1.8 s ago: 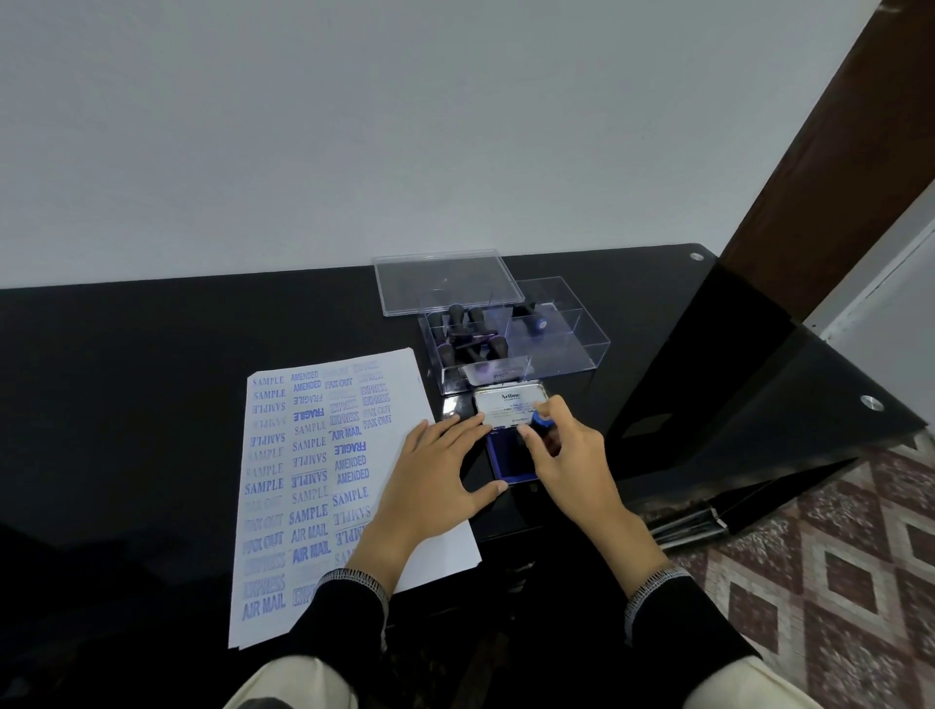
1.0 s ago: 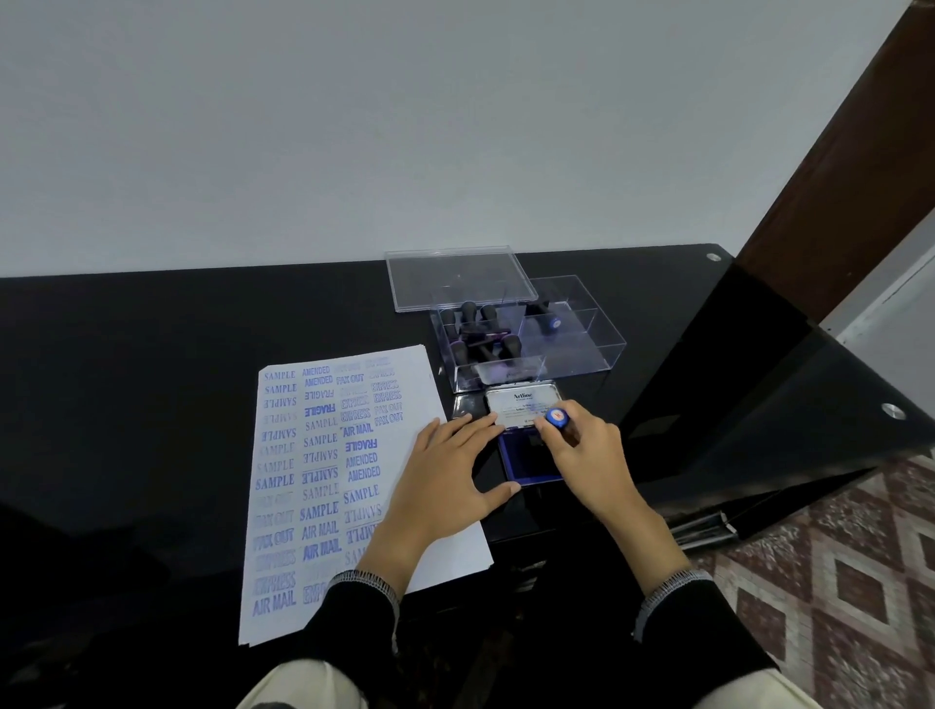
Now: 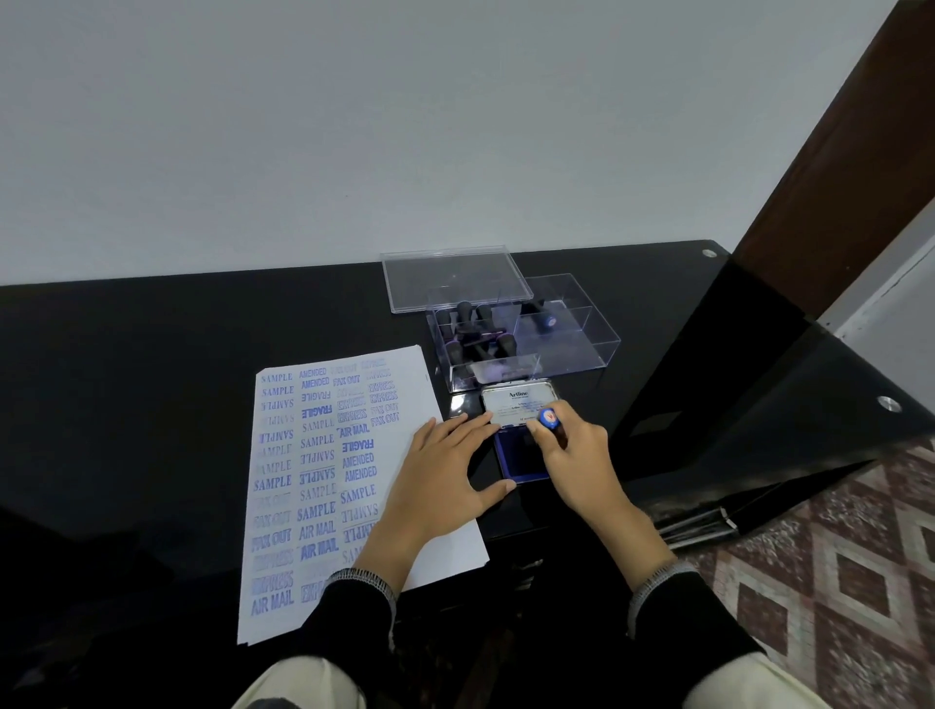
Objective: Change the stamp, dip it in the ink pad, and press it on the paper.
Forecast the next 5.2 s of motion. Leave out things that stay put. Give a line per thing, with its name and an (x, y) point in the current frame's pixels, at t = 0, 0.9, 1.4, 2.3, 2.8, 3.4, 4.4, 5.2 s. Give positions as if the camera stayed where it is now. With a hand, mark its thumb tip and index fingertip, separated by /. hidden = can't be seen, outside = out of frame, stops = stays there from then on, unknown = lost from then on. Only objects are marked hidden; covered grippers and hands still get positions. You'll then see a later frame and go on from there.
blue-handled stamp with round sticker: (549, 424) (551, 427) (548, 422) (550, 424) (556, 453) (547, 420) (546, 416) (419, 391)
left hand: (515, 475)/(499, 414) (513, 474)/(498, 415) (514, 475)/(498, 415) (514, 475)/(498, 413) (514, 475)/(499, 415) (486, 434)/(482, 410) (352, 434)/(315, 395) (373, 445)/(361, 427)
right hand: (533, 422)/(536, 432) (536, 423)/(537, 432) (534, 420)/(538, 428) (534, 423)/(543, 420) (537, 451)/(542, 448) (532, 417)/(539, 428) (530, 413)/(536, 424) (402, 377)/(416, 393)

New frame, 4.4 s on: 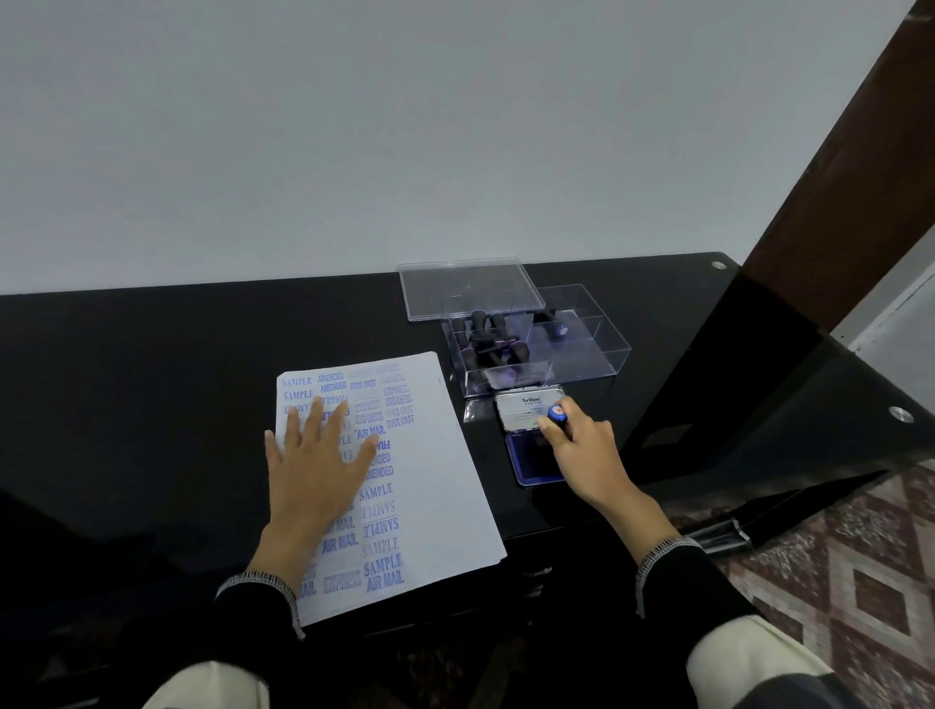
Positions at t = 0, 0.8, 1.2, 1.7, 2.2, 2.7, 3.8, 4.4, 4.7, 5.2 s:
blue-handled stamp with round sticker: (558, 420) (437, 394) (418, 406) (411, 413) stops
left hand: (372, 435)/(336, 397) (392, 446)/(380, 428) (392, 444)/(383, 425) (389, 447)/(387, 422) (390, 447)/(388, 426) (385, 444)/(376, 417) (330, 428)/(303, 403) (330, 430)/(286, 409) stops
right hand: (543, 417)/(548, 427) (421, 380)/(434, 396) (402, 396)/(416, 408) (394, 405)/(409, 410) (394, 413)/(408, 413) (396, 411)/(410, 416) (396, 411)/(410, 419) (393, 403)/(408, 411) (396, 413)/(410, 422) (393, 402)/(408, 408)

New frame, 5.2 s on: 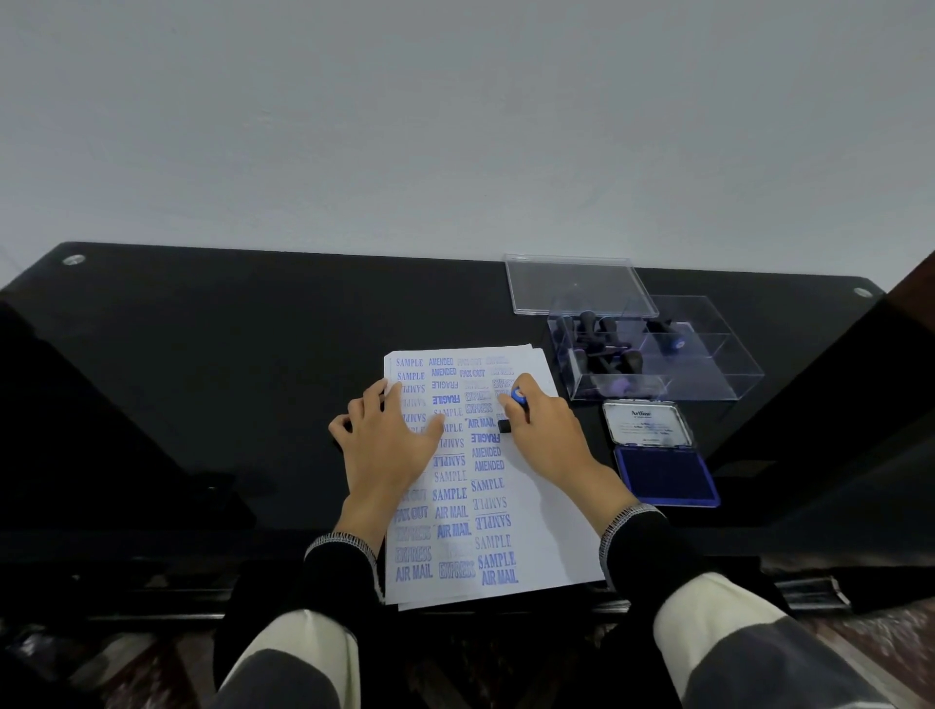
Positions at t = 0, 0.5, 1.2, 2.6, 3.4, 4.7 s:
blue-handled stamp with round sticker: (517, 408) (518, 411) (588, 392) (603, 387) (629, 379) (670, 304)
left hand: (437, 413)/(395, 385) (438, 414)/(396, 386) (438, 412)/(397, 384) (461, 411)/(457, 373) (447, 405)/(458, 383) (553, 395)/(544, 371)
right hand: (505, 394)/(520, 404) (509, 401)/(523, 411) (588, 374)/(580, 391) (595, 374)/(598, 383) (625, 365)/(625, 370) (665, 303)/(671, 299)

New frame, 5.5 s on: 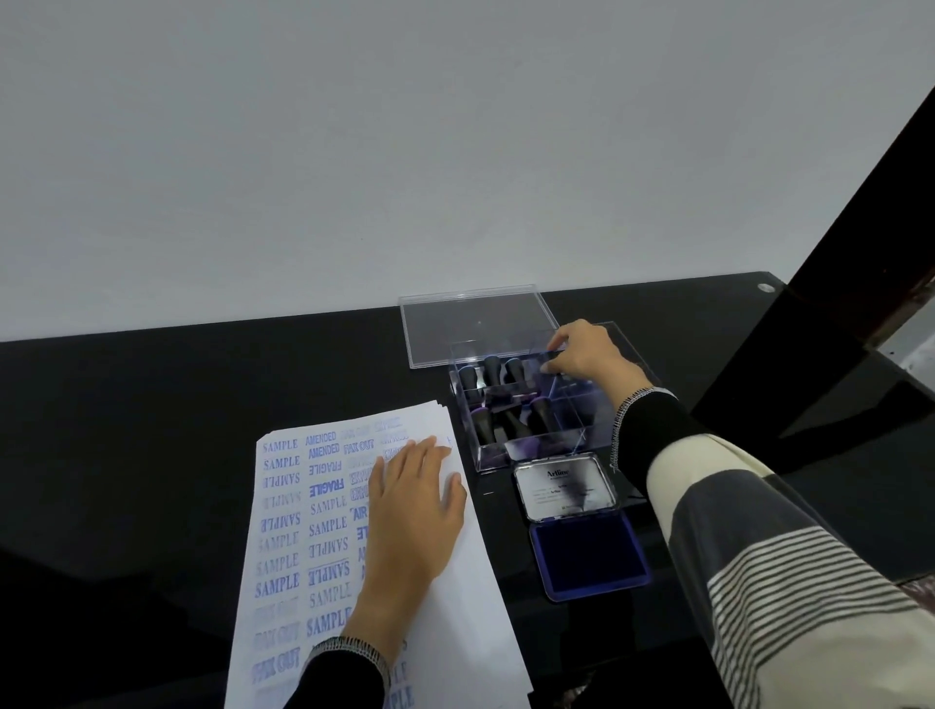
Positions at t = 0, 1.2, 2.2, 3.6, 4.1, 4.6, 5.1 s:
dark blue-handled stamp: (560, 367) (564, 362) (592, 523) (574, 518) stops
stack of stamped white paper: (371, 561) (371, 561) (366, 574) (354, 544) stops
left hand: (452, 474)/(442, 443) (447, 469)/(449, 456) outside/(498, 571) (523, 589)/(526, 531) (528, 594)/(528, 532) (527, 594)/(527, 533) (429, 516)/(418, 483)
right hand: (538, 372)/(546, 356) (558, 369)/(561, 371) (582, 511)/(584, 507) (558, 510)/(569, 509) (562, 519)/(576, 521) (562, 518)/(574, 518) (568, 520)/(570, 512)

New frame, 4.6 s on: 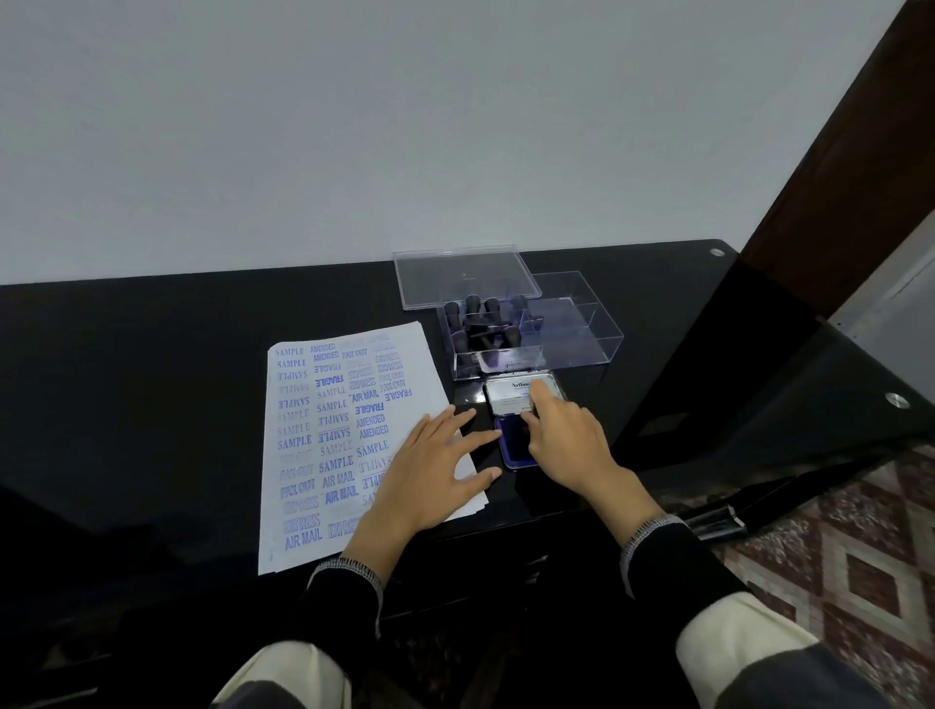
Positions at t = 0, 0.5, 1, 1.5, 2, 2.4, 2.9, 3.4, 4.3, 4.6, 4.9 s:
left hand: (498, 465)/(499, 425) (421, 409)/(412, 388) (373, 412)/(310, 385) (377, 410)/(296, 388) (375, 408)/(281, 390) (375, 409)/(283, 391) (376, 409)/(284, 393) (375, 409)/(285, 393) (375, 410)/(284, 393) (376, 409)/(285, 394) (368, 409)/(290, 392)

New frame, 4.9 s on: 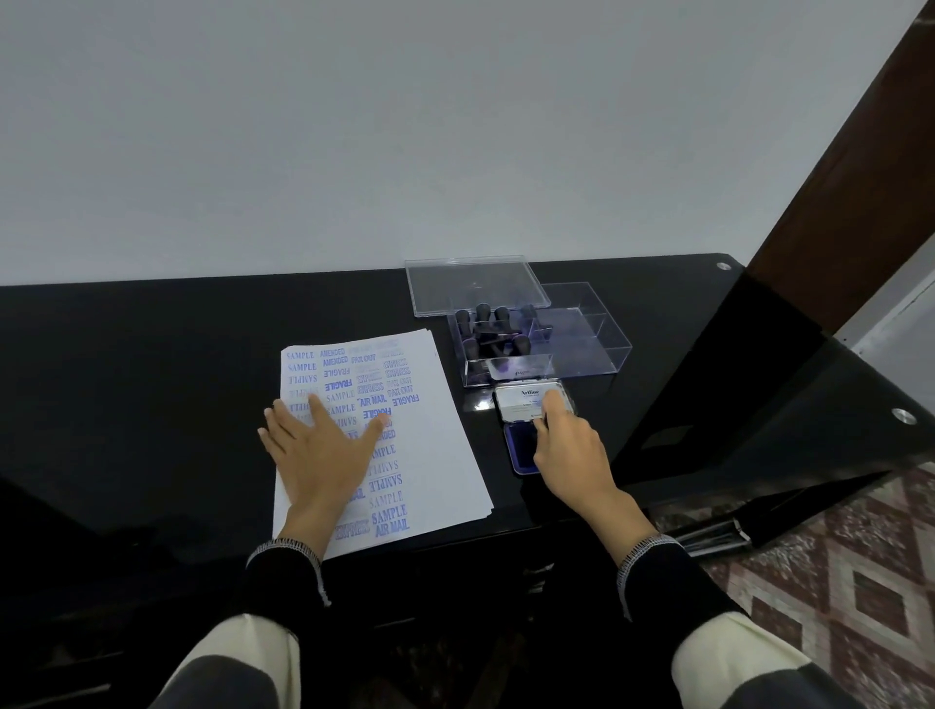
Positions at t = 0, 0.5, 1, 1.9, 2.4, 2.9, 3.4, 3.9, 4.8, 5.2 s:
dark blue-handled stamp: (546, 420) (445, 385) (408, 383) (406, 396) (405, 395) (405, 393) (453, 358) (484, 362) (581, 423) (571, 428)
left hand: (380, 413)/(304, 395) (356, 414)/(343, 402) (362, 407)/(341, 388) (369, 422)/(384, 394) (365, 415)/(374, 395) (364, 416)/(373, 394) (366, 415)/(373, 393) (366, 420)/(380, 409) (523, 469)/(502, 416) (520, 468)/(503, 418)
right hand: (543, 423)/(542, 416) (438, 378)/(440, 384) (402, 378)/(408, 380) (402, 397)/(405, 394) (403, 394)/(406, 391) (402, 393)/(404, 391) (453, 346)/(448, 350) (478, 356)/(475, 350) (562, 414)/(577, 432) (555, 422)/(574, 435)

